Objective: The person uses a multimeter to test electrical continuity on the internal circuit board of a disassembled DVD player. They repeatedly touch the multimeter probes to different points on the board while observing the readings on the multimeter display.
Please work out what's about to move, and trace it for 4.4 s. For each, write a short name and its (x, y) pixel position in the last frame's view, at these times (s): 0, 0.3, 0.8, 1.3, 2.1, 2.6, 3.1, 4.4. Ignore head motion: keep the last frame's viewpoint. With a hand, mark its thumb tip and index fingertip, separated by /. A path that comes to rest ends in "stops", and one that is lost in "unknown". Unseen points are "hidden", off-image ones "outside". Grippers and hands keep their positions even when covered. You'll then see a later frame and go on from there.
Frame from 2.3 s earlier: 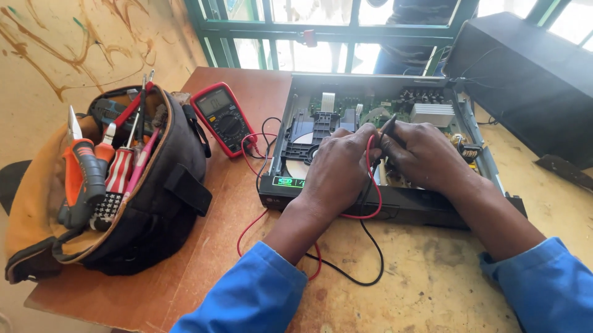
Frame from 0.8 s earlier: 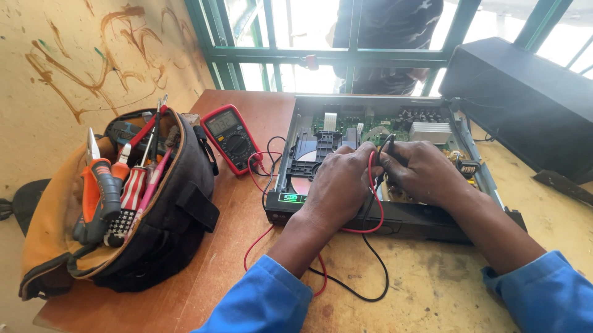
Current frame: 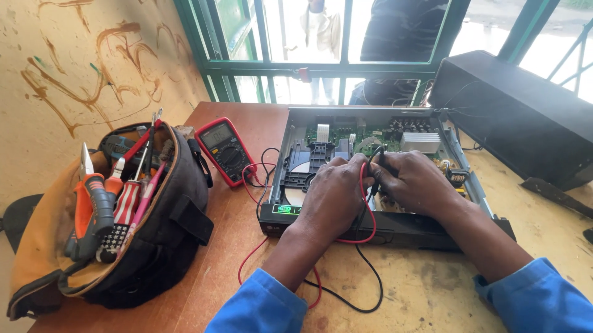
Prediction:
red multimeter probe with lead: (364, 167) (365, 167) (356, 157) (356, 157) (359, 162) (358, 162) (365, 168) (371, 173)
black multimeter probe with lead: (380, 158) (381, 157) (370, 197) (361, 202) (370, 199) (368, 201) (395, 177) (392, 166)
left hand: (378, 180)/(365, 173) (378, 176)/(367, 173) (366, 170)/(362, 171) (367, 169)/(361, 171) (371, 174)/(366, 174) (374, 174)/(369, 170) (374, 183)/(369, 184) (381, 191)/(374, 184)
right hand: (375, 165)/(370, 168) (375, 160)/(375, 171) (380, 235)/(380, 200) (368, 242)/(373, 199) (390, 245)/(381, 204) (368, 244)/(367, 201) (400, 152)/(390, 167) (384, 168)/(385, 176)

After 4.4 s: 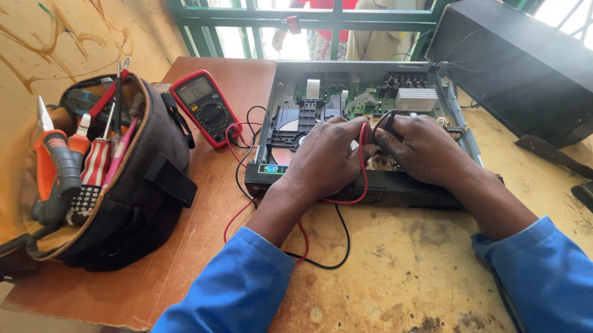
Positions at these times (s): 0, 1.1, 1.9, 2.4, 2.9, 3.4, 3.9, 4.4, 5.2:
black multimeter probe with lead: (386, 125) (391, 140) (394, 116) (392, 123) (399, 118) (393, 123) (387, 122) stops
right hand: (379, 126)/(379, 136) (384, 134)/(376, 136) (396, 109)/(392, 107) (386, 123)/(373, 115) (387, 119)/(377, 115) (383, 129)/(376, 137) (379, 127)/(376, 139) (378, 127)/(376, 138) (377, 128)/(371, 134)

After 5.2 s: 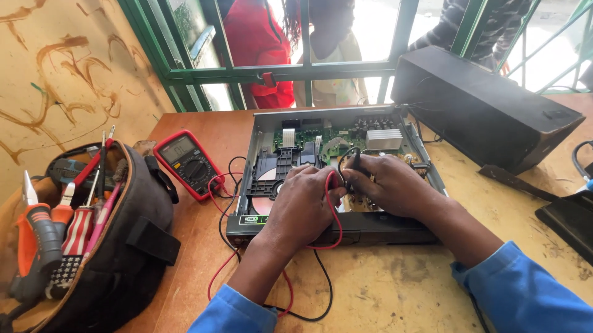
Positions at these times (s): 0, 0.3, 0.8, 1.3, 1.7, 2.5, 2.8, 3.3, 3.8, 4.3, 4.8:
black multimeter probe with lead: (355, 163) (354, 160) (355, 162) (354, 168) (349, 170) (341, 169) (342, 168) (344, 167) (345, 165) stops
right hand: (346, 169)/(342, 174) (346, 169)/(345, 174) (343, 164)/(346, 172) (349, 168)/(342, 170) (340, 175)/(343, 181) (339, 176)/(352, 187) (341, 172)/(351, 187) (342, 172)/(351, 186) (343, 172)/(348, 184) (341, 168)/(351, 183) (339, 167)/(353, 183)

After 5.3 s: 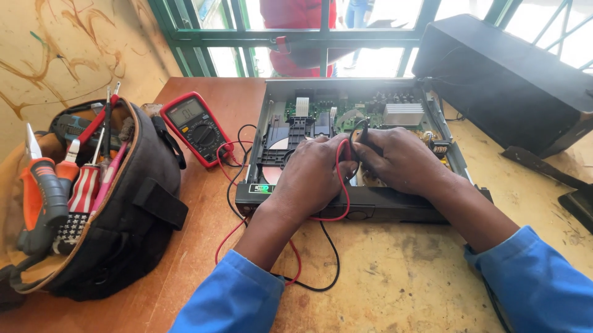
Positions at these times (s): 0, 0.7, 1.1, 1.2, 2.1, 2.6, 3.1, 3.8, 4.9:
right hand: (355, 141)/(366, 158) (358, 143)/(355, 148) (356, 142)/(353, 150) (359, 141)/(354, 150) (358, 147)/(364, 162) (359, 140)/(367, 156) (359, 140)/(366, 158) (358, 143)/(368, 158) (363, 140)/(356, 146)

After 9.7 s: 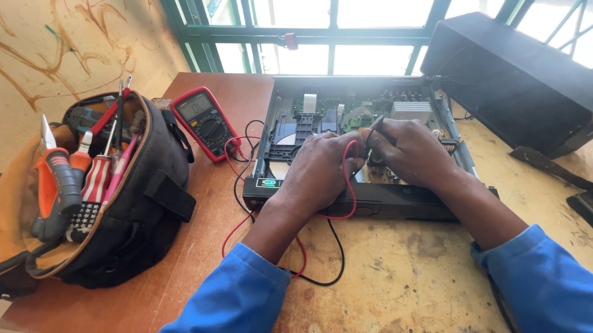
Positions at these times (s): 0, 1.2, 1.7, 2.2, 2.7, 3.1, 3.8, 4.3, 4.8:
red multimeter probe with lead: (353, 146) (351, 144) (357, 142) (353, 130) (343, 107) (354, 117) stops
black multimeter probe with lead: (375, 129) (380, 139) (391, 126) (381, 124) (385, 122) (377, 127) (368, 135) (366, 133) (372, 130)
left hand: (363, 163)/(357, 159) (365, 146)/(364, 146) (367, 156)/(359, 159) (363, 146)/(357, 144) (357, 117)/(359, 129) (359, 124)/(361, 131) (357, 131)/(357, 131) stops
right hand: (369, 130)/(369, 143) (369, 128)/(364, 136) (372, 122)/(373, 147) (377, 114)/(375, 127) (381, 112)/(378, 133) (371, 122)/(369, 138) (361, 138)/(369, 146) (362, 135)/(368, 145) (365, 129)/(364, 139)

